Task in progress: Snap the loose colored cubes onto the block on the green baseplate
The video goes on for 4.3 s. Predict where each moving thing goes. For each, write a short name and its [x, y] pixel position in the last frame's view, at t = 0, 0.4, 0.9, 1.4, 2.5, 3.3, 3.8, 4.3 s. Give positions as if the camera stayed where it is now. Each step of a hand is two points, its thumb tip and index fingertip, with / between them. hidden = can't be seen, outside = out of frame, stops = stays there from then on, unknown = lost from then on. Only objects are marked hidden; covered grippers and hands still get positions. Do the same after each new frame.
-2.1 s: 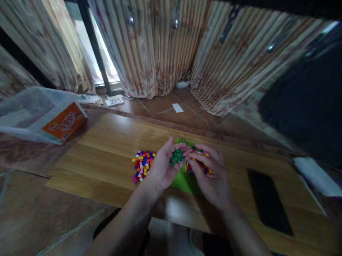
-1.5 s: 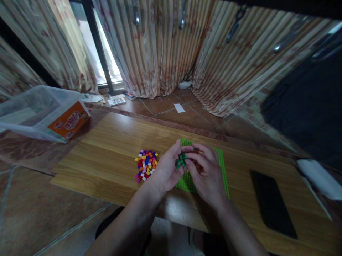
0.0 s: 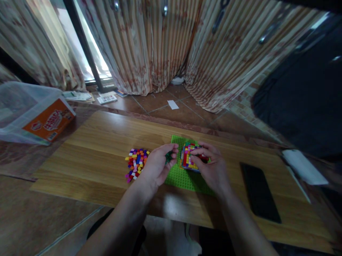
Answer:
handful of small green cubes: [169, 156] [168, 156] [168, 156] [170, 155] [172, 157] [170, 160] [175, 164] [175, 164]
left hand: [175, 147]/[178, 147] [175, 147]/[177, 147] [175, 146]/[177, 146] [168, 138]/[179, 144] [171, 142]/[179, 146] [178, 151]/[181, 151] [186, 155]/[187, 158] [187, 155]/[187, 158]
right hand: [192, 156]/[190, 155] [192, 154]/[191, 155] [194, 156]/[194, 157] [194, 152]/[190, 150] [183, 155]/[180, 153] [190, 153]/[186, 151] [190, 156]/[186, 153] [188, 156]/[186, 154]

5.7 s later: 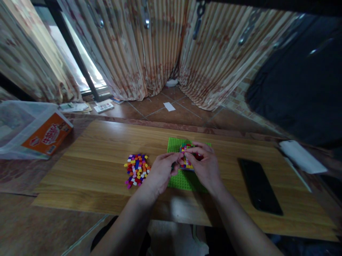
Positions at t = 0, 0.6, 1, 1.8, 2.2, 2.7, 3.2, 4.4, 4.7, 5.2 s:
handful of small green cubes: [173, 166] [168, 161] [168, 161] [168, 167] [167, 165] hidden hidden hidden hidden [165, 157]
small green cube: hidden hidden hidden hidden [192, 144] [180, 154] [182, 153] hidden hidden hidden
left hand: [184, 155]/[186, 159] [167, 147]/[177, 151] [166, 145]/[178, 150] [169, 148]/[173, 154] [175, 155]/[178, 156] [180, 157]/[181, 156] [181, 158]/[185, 155] [180, 160]/[189, 164] [175, 153]/[178, 153] [154, 139]/[170, 141]
right hand: [187, 152]/[186, 152] [189, 150]/[186, 152] [190, 151]/[185, 149] [171, 160]/[166, 162] [195, 145]/[190, 145] [183, 155]/[179, 155] [185, 153]/[183, 153] [183, 151]/[184, 149] [183, 152]/[184, 150] [188, 151]/[184, 149]

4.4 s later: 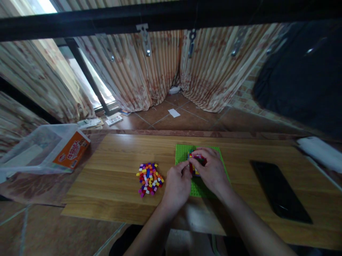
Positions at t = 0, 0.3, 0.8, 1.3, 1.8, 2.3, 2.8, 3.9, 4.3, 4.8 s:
handful of small green cubes: hidden hidden [174, 164] [179, 167] [172, 169] [179, 172] hidden hidden hidden hidden
small green cube: hidden hidden hidden hidden [203, 149] [218, 144] [222, 149] [214, 165] stops
left hand: [188, 167]/[198, 170] [183, 160]/[187, 160] [162, 148]/[177, 149] [166, 149]/[185, 151] [170, 154]/[177, 155] [188, 161]/[187, 160] [196, 161]/[188, 164] [198, 158]/[190, 163] stops
right hand: [191, 157]/[191, 156] [191, 158]/[192, 156] [195, 158]/[191, 155] [187, 163]/[180, 157] [205, 152]/[201, 150] [221, 148]/[215, 144] [224, 150]/[221, 149] [215, 167]/[215, 166] stops

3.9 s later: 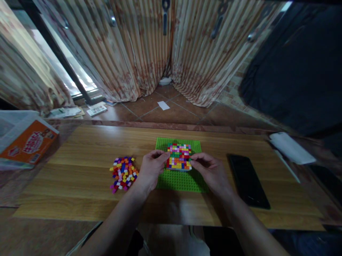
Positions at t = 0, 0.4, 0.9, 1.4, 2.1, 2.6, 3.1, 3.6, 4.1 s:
small green cube: hidden hidden hidden hidden hidden hidden [172, 156] [186, 158] [187, 157]
left hand: [173, 152]/[165, 158] [173, 151]/[165, 157] [173, 153]/[166, 157] [174, 153]/[166, 157] [163, 145]/[161, 153] [142, 140]/[161, 142] [146, 142]/[163, 144] [161, 153]/[162, 154] [161, 153]/[162, 153]
right hand: [190, 162]/[191, 160] [190, 161]/[192, 159] [190, 161]/[193, 160] [191, 160]/[193, 160] [196, 157]/[198, 158] [168, 162]/[160, 156] [176, 157]/[169, 156] [187, 159]/[185, 161] [188, 158]/[187, 161]

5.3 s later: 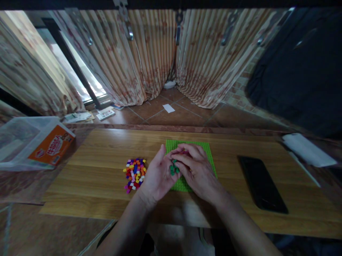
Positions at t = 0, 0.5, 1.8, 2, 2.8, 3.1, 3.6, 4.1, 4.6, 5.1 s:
handful of small green cubes: [174, 169] [160, 167] hidden hidden hidden hidden [166, 169] [166, 165] [163, 166] hidden
small green cube: [174, 161] [207, 146] [195, 160] [195, 159] hidden hidden hidden hidden hidden hidden
small green cube: hidden hidden hidden hidden hidden hidden hidden [170, 164] [191, 150] [201, 151]
left hand: [165, 146]/[182, 149] [167, 152]/[170, 153] [199, 169]/[203, 164] [198, 170]/[201, 163] [200, 173]/[201, 163] [200, 174]/[201, 162] [165, 146]/[178, 149] [151, 143]/[172, 144] [156, 145]/[171, 148] [184, 159]/[183, 162]
right hand: [177, 162]/[170, 158] [209, 148]/[205, 145] [198, 160]/[194, 160] [197, 160]/[193, 161] [201, 154]/[203, 151] [197, 156]/[200, 156] [201, 152]/[203, 156] [173, 167]/[170, 161] [191, 155]/[191, 153] [205, 153]/[197, 152]

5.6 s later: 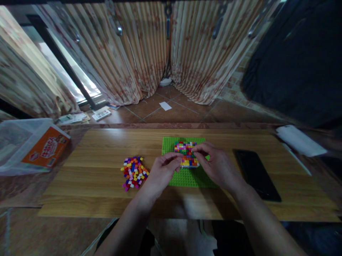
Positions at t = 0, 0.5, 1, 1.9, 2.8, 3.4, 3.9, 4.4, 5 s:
small green cube: hidden hidden hidden hidden hidden [165, 158] [171, 158] [177, 157] [188, 155]
left hand: [184, 159]/[186, 159] [191, 165]/[197, 164] [191, 166]/[195, 161] [191, 168]/[190, 159] [194, 169]/[192, 160] [149, 142]/[167, 141] [148, 142]/[174, 143] [151, 142]/[172, 144] [183, 161]/[188, 162]
right hand: [196, 153]/[192, 155] [193, 157]/[185, 157] [193, 155]/[189, 155] [195, 152]/[195, 152] [194, 153]/[194, 154] [183, 155]/[179, 157] [170, 160]/[165, 156] [180, 157]/[177, 159] [189, 156]/[188, 156]

